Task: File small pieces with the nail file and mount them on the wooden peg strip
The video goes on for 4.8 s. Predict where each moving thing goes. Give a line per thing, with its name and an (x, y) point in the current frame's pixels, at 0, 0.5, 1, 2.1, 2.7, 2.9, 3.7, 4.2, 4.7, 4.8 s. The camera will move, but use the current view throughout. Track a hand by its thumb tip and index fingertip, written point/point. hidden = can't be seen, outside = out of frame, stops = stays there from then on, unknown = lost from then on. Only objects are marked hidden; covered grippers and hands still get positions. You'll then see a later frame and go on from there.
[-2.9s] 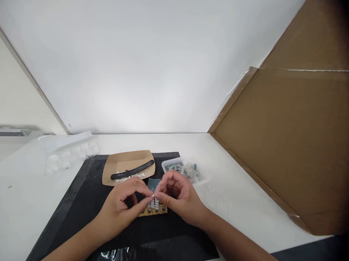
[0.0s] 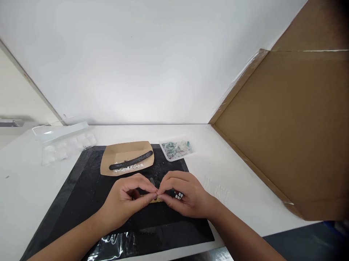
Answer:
small white adhesive dot: (157, 194) (163, 188) hidden hidden (164, 195) (164, 195) (162, 192) (160, 191) (159, 190) (157, 190)
small metal peg: (162, 196) (162, 196) (162, 196) (162, 196) (162, 196) (162, 196) (160, 194) (159, 193) (156, 188) (155, 187)
left hand: (155, 194)/(158, 194) (160, 192)/(163, 187) (164, 195)/(164, 189) (162, 193)/(161, 195) (162, 194)/(161, 194) (162, 194)/(161, 195) (155, 195)/(161, 192) (157, 193)/(163, 186) (157, 192)/(161, 190) (156, 191)/(159, 188)
right hand: (162, 197)/(158, 198) (169, 190)/(169, 192) (168, 195)/(169, 198) (169, 194)/(167, 198) (166, 208)/(169, 199) (164, 204)/(167, 194) (163, 195)/(165, 194) (161, 192)/(165, 192) (168, 181)/(165, 187) (168, 186)/(163, 185)

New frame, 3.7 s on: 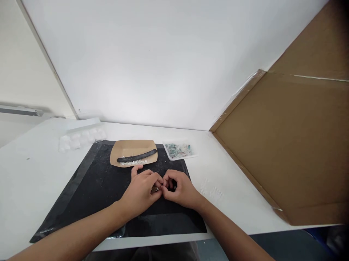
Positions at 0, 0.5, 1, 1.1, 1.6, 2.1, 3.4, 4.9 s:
small white adhesive dot: (164, 185) (162, 183) (163, 182) (161, 181) (152, 171) (154, 174) (158, 177) (158, 174)
small metal peg: (163, 186) (162, 185) (160, 179) (160, 178) (157, 171) (159, 174) (161, 176) (160, 174)
left hand: (158, 187)/(163, 185) (160, 185)/(166, 179) (161, 183)/(164, 181) (160, 181)/(163, 179) (154, 172)/(154, 171) (155, 176)/(155, 173) (154, 178)/(156, 179) (154, 176)/(158, 177)
right hand: (165, 188)/(166, 188) (164, 185)/(166, 186) (171, 176)/(167, 181) (171, 179)/(165, 179) (158, 174)/(155, 178) (159, 177)/(158, 181) (162, 178)/(163, 181) (161, 175)/(161, 179)

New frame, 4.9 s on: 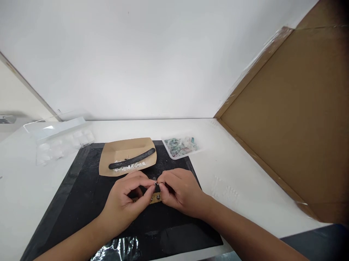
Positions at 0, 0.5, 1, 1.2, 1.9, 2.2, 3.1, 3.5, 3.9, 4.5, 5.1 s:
small white adhesive dot: (156, 183) (158, 186) (160, 197) (160, 197) (158, 194) (157, 195) (153, 198) (152, 201) (155, 196) (156, 193) (156, 193)
small metal peg: (159, 183) (160, 186) (162, 198) (162, 198) (160, 195) (159, 195) (156, 198) (157, 198) (156, 196) (158, 194) (157, 193)
left hand: (152, 187)/(157, 187) (154, 189)/(158, 189) (156, 199)/(160, 198) (157, 199)/(159, 199) (152, 196)/(159, 194) (153, 197)/(157, 197) (148, 197)/(151, 199) (148, 195)/(153, 200) (151, 192)/(154, 198) (156, 195)/(153, 195) (151, 193)/(156, 193)
right hand: (161, 184)/(161, 189) (163, 187)/(161, 190) (164, 194)/(164, 199) (163, 194)/(163, 199) (161, 192)/(161, 193) (161, 193)/(160, 193) (153, 208)/(156, 198) (162, 194)/(155, 197) (160, 196)/(157, 198) (162, 193)/(160, 192) (161, 193)/(160, 194)

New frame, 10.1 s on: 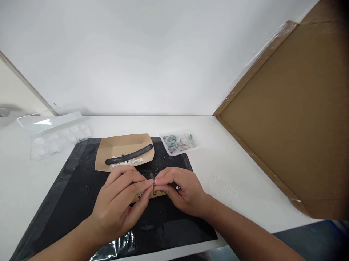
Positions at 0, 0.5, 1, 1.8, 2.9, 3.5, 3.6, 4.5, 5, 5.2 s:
small metal peg: (154, 184) (153, 184) (154, 184) hidden (156, 185) (157, 183) (157, 183) (152, 193) (152, 191) (143, 199)
left hand: (148, 186)/(155, 185) (147, 185)/(154, 184) (148, 184)/(153, 184) (150, 188)/(156, 188) (145, 186)/(150, 186) (150, 185)/(155, 184) (152, 187)/(156, 183) (118, 168)/(135, 167) (117, 165)/(129, 162) (115, 165)/(124, 159)
right hand: (157, 185)/(156, 187) (155, 184)/(154, 184) (154, 189)/(155, 187) (158, 185)/(156, 189) (151, 198)/(154, 184) (156, 187)/(154, 184) (156, 187)/(155, 184) (152, 194)/(147, 193) (149, 195)/(141, 193) (141, 203)/(135, 201)

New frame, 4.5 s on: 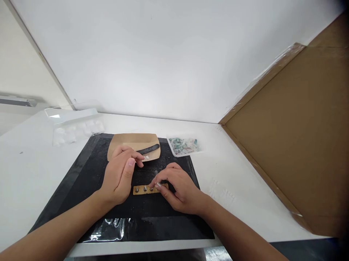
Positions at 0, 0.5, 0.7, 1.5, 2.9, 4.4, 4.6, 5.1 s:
small metal peg: (158, 186) (158, 184) (149, 191) (161, 174) (161, 170) (162, 179) (162, 179) (161, 175)
left hand: (132, 159)/(145, 161) (131, 157)/(140, 156) (129, 156)/(136, 153) (145, 171)/(153, 165) (143, 168)/(150, 159) (158, 177)/(163, 180) stops
right hand: (158, 187)/(154, 185) (155, 187)/(149, 184) (147, 194)/(142, 191) (161, 175)/(160, 174) (159, 174)/(163, 172) (166, 176)/(164, 181) (167, 177)/(164, 182) (167, 174)/(164, 180)

